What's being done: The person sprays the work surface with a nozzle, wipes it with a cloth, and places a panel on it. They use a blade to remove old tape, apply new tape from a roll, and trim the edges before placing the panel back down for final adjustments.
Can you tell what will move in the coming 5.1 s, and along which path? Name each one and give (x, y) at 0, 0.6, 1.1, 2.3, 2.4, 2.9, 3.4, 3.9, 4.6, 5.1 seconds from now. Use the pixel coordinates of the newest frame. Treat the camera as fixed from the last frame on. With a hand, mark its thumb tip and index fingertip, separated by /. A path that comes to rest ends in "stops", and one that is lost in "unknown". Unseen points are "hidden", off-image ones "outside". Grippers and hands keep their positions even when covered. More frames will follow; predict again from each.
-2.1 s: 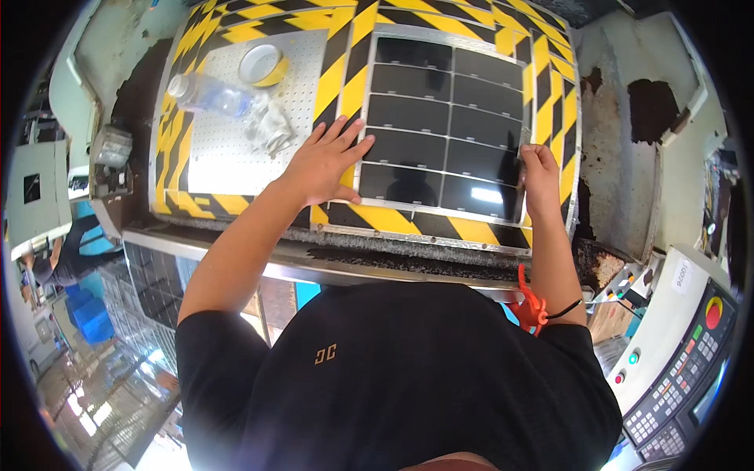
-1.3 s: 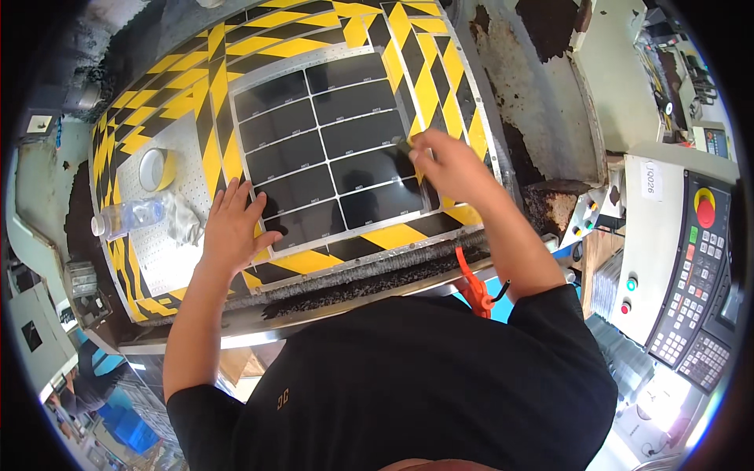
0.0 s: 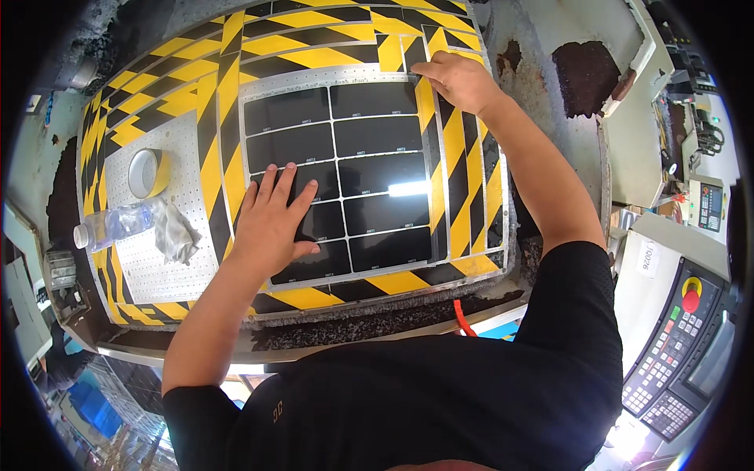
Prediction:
small metal blade: (413, 74) (417, 75) (418, 78) (416, 81) (417, 81) (413, 78) (425, 129) (439, 258) (434, 242) (428, 250)
left hand: (312, 248)/(313, 184) (313, 246)/(313, 184) (312, 246)/(313, 184) (313, 245)/(314, 184) (314, 245)/(315, 183) (312, 244)/(313, 181) (312, 242)/(315, 182) (308, 239)/(312, 179) (280, 262)/(254, 226) (251, 234)/(250, 223)
right hand: (436, 78)/(418, 70) (444, 78)/(422, 67) (443, 78)/(427, 69) (418, 87)/(423, 85) (419, 87)/(424, 84) (418, 82)/(422, 81) (427, 138)/(431, 133) (440, 266)/(441, 257) (436, 252)/(446, 260) (432, 257)/(439, 258)

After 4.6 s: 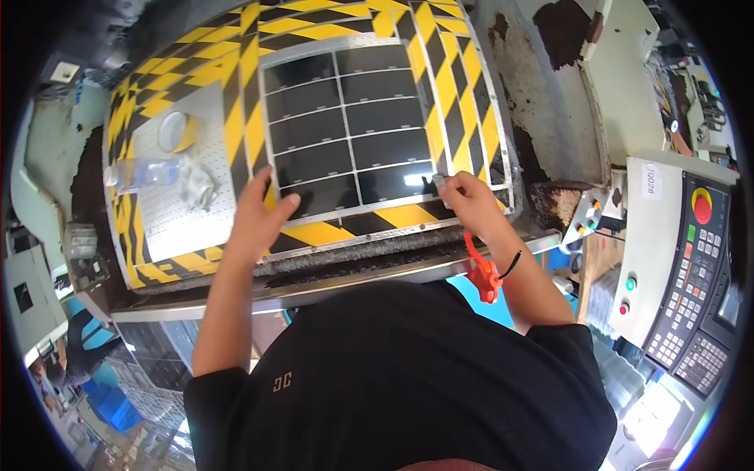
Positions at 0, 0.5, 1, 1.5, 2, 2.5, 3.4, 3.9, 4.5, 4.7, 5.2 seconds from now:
black gridded panel: (348, 122) (346, 123) (207, 170) (122, 273) (104, 335) (158, 365) (164, 360) stops
small metal blade: (438, 180) (433, 189) (419, 166) (352, 235) hidden hidden hidden (428, 196) (440, 164) (444, 131) (391, 164)
yellow and black tape strip: (431, 112) (431, 112) (431, 112) (431, 112) (431, 112) (431, 112) (431, 112) (431, 112) (431, 112) (431, 112) (423, 98)
left hand: (293, 198)/(271, 171) (267, 175)/(267, 172) (154, 291)/(151, 276) (153, 389)/(144, 368) (142, 403)/(139, 389) (184, 405)/(186, 398) (202, 272)/(195, 259) (203, 269)/(197, 257) (208, 268)/(204, 258) (250, 249)/(247, 235) (340, 229)/(342, 214)
right hand: (441, 190)/(451, 198) (437, 194)/(444, 198) (429, 173)/(433, 177) (363, 229)/(373, 220) (568, 78)/(564, 70) (506, 120)/(507, 111) (445, 205)/(445, 202) (439, 203)/(446, 195) (450, 176)/(454, 169) (452, 146)/(461, 143) (440, 174)/(441, 158)

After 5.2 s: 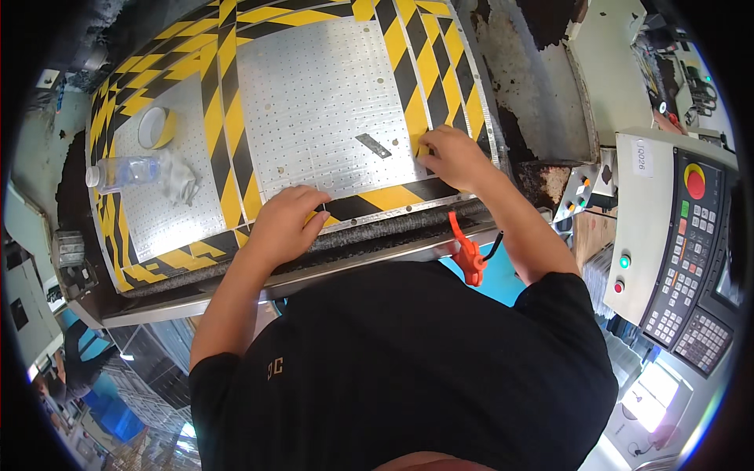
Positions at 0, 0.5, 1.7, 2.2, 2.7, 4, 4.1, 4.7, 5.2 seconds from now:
yellow and black tape strip: (404, 77) (394, 70) hidden (423, 45) (400, 127) (304, 128) (308, 125) (319, 26) (305, 18)
left hand: (324, 214)/(326, 199) (304, 224)/(305, 207) (280, 150)/(298, 142) (319, 110)/(338, 113) (326, 181)/(334, 161) (222, 176)/(226, 151) (229, 171)/(232, 149) (232, 76)/(240, 62) (237, 45)/(241, 41)
right hand: (425, 155)/(426, 139) (438, 125)/(448, 117) unknown

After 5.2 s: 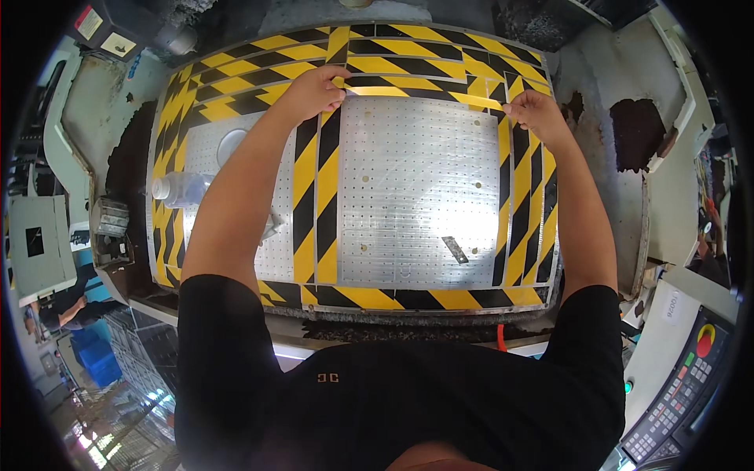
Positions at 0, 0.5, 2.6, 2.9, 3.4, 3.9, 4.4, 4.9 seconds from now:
small metal blade: (455, 250) (455, 250) (455, 250) (455, 250) (455, 250) (453, 246) (490, 143) (471, 111)
left hand: (343, 92)/(347, 87) (349, 93)/(346, 93) (481, 134)/(471, 95) (372, 117)/(356, 87) (365, 121)/(341, 93) (482, 134)/(460, 99) (451, 143)/(450, 109) (446, 141)/(441, 106)
right hand: (503, 106)/(512, 110) (501, 113)/(507, 116) (495, 108)/(502, 117) (505, 117)/(497, 113) (491, 167)/(505, 150) (462, 260)/(466, 248) (486, 159)/(490, 156) (469, 116)/(474, 114)

